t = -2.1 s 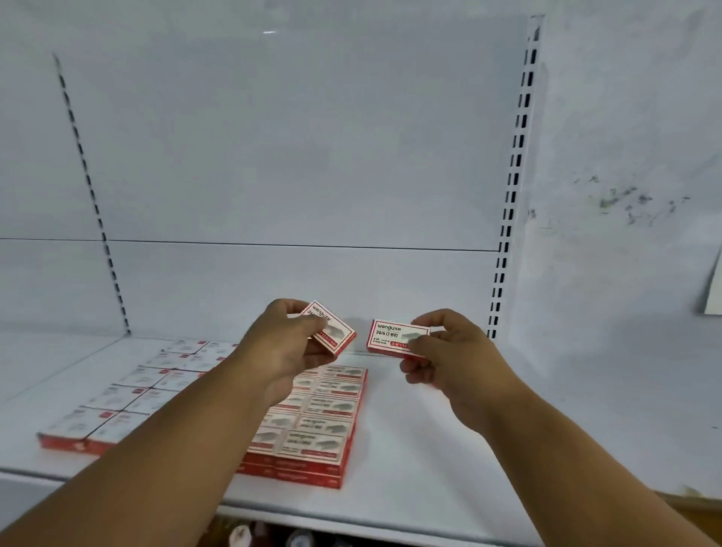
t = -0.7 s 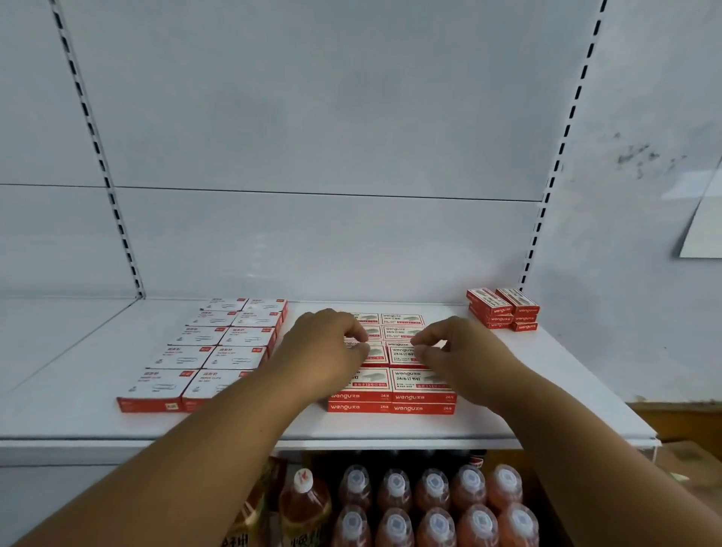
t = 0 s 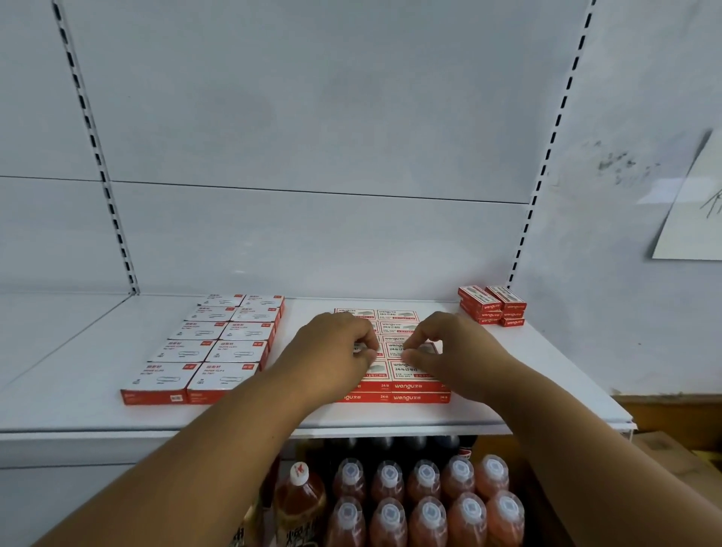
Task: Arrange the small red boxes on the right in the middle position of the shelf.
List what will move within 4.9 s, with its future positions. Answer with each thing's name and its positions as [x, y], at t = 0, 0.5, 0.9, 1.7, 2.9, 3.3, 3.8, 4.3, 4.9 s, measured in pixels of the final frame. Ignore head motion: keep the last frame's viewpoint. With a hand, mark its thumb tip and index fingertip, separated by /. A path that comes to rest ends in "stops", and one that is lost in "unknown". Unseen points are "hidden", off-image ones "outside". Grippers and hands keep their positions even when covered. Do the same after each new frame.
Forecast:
small red and white staple box: [370, 351] hidden hidden [353, 363] stops
small red and white staple box: [479, 297] [479, 297] [494, 293] [466, 263] [366, 330] hidden hidden hidden hidden
small red and white staple box: [507, 297] [513, 293] [517, 292] [514, 256] [403, 332] hidden hidden hidden [406, 335]
small red and white staple box: [482, 310] [482, 310] [482, 310] [482, 310] [482, 310] [482, 310] [482, 305] [469, 295] [430, 270]
small red and white staple box: [512, 314] [512, 314] [512, 314] [512, 314] [512, 314] [510, 309] [508, 303] [506, 294] [506, 245]
left hand: [378, 344]/[381, 342] [440, 322]/[448, 317] [484, 291]/[471, 299] [461, 272]/[467, 253] [353, 321]/[369, 311] [432, 311]/[442, 302] [487, 291]/[467, 305] [475, 301]/[474, 277] [439, 278]/[431, 254]
right hand: [399, 351]/[404, 349] [481, 296]/[479, 296] [507, 290]/[505, 283] [514, 262]/[506, 254] [412, 320]/[404, 312] [487, 299]/[484, 291] [505, 308]/[503, 295] [511, 299]/[511, 291] [496, 253]/[502, 223]

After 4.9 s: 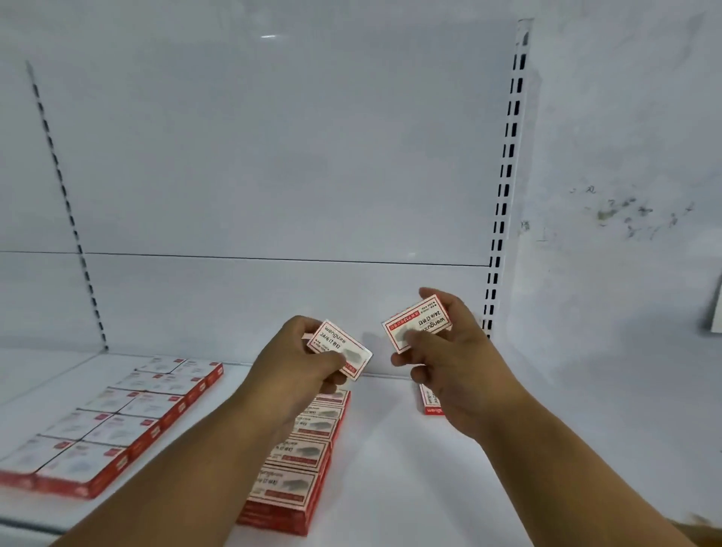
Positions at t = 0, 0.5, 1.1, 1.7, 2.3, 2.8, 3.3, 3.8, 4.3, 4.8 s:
small red and white staple box: [340, 348] [254, 368] [277, 397] hidden hidden [266, 397] stops
small red and white staple box: [416, 324] [322, 360] [311, 401] stops
small red and white staple box: [430, 399] [430, 399] [430, 399] [432, 398] [434, 397] [441, 388] [398, 314] [283, 328] [278, 380] [272, 381]
small red and white staple box: [466, 408] [466, 408] [466, 408] [466, 408] [456, 397] [474, 392] [455, 319] [340, 336] [322, 382] [316, 385]
left hand: [340, 360]/[334, 331] [250, 362]/[251, 350] [263, 388]/[271, 397] [288, 382]/[303, 374] [421, 388]/[417, 380] [441, 399]/[427, 377] [403, 334]/[385, 290] [276, 353]/[286, 320] [259, 385]/[284, 372] [270, 365]/[282, 363]
right hand: [405, 333]/[415, 296] [317, 368]/[334, 336] [328, 390]/[313, 392] [346, 374]/[344, 376] [449, 411]/[463, 395] [471, 405]/[475, 393] [450, 332]/[451, 319] [343, 328]/[351, 320] [328, 374]/[318, 375] [328, 365]/[330, 374]

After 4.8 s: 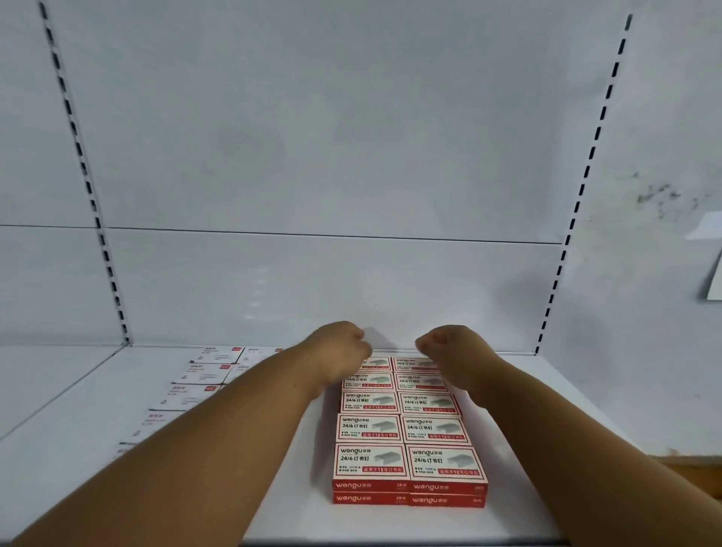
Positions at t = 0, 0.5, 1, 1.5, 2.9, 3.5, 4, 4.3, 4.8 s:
left hand: [368, 347]/[368, 345] [363, 334]/[378, 357] [360, 342]/[377, 369] [354, 353]/[377, 378] [392, 484]/[400, 428] [390, 472]/[401, 426] [382, 481]/[372, 411] [359, 472]/[363, 431] [363, 460]/[358, 418]
right hand: [423, 344]/[418, 353] [437, 326]/[418, 347] [437, 331]/[416, 363] [444, 328]/[419, 364] [433, 491]/[424, 448] [426, 493]/[430, 451] [441, 488]/[447, 431] [459, 487]/[461, 459] [470, 436]/[470, 443]

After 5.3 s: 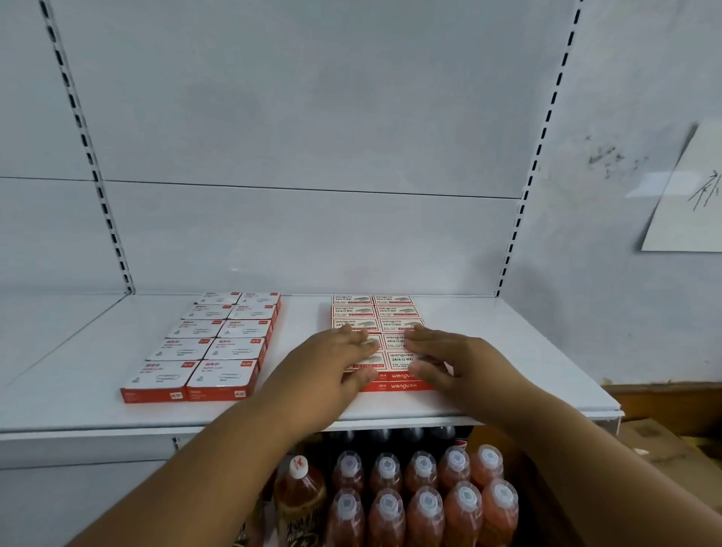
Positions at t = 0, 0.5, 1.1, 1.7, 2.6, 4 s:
left hand: [377, 364]/[384, 329] [365, 327]/[370, 308] [342, 297]/[344, 282] [352, 295]/[349, 282] [350, 290]/[349, 277] [346, 277]/[353, 281]
right hand: [408, 364]/[401, 335] [400, 331]/[397, 316] [426, 279]/[417, 286] [405, 285]/[399, 305] [391, 289]/[382, 299] [413, 266]/[407, 274]

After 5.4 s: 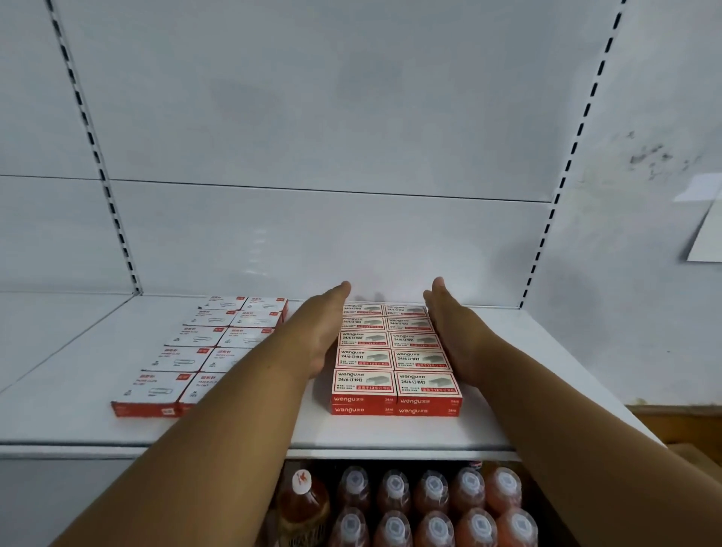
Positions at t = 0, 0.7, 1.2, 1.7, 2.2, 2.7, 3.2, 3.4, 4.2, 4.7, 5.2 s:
left hand: [349, 285]/[363, 307] [357, 292]/[365, 307] [370, 312]/[379, 303] [371, 305]/[378, 295] [356, 339]/[355, 332] [392, 395]/[392, 338] [374, 394]/[345, 344] [371, 395]/[347, 375] [370, 397]/[354, 366] [374, 394]/[350, 370] [377, 396]/[353, 366]
right hand: [434, 277]/[411, 313] [425, 286]/[409, 317] [401, 319]/[396, 318] [403, 313]/[396, 314] [421, 342]/[424, 339] [410, 413]/[405, 364] [429, 407]/[441, 359] [430, 407]/[472, 408] [423, 403]/[461, 409] [427, 396]/[431, 382] [429, 400]/[426, 375]

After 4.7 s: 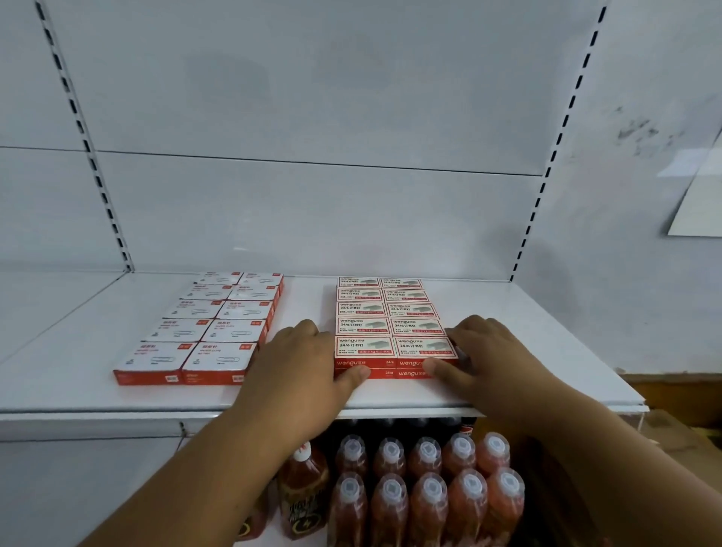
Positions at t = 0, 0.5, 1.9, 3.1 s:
left hand: [374, 358]/[349, 338] [377, 361]/[352, 335] [354, 262]/[367, 280] [351, 274]/[361, 271]
right hand: [425, 357]/[428, 348] [428, 361]/[422, 341] [424, 260]/[410, 291] [408, 281]/[403, 284]

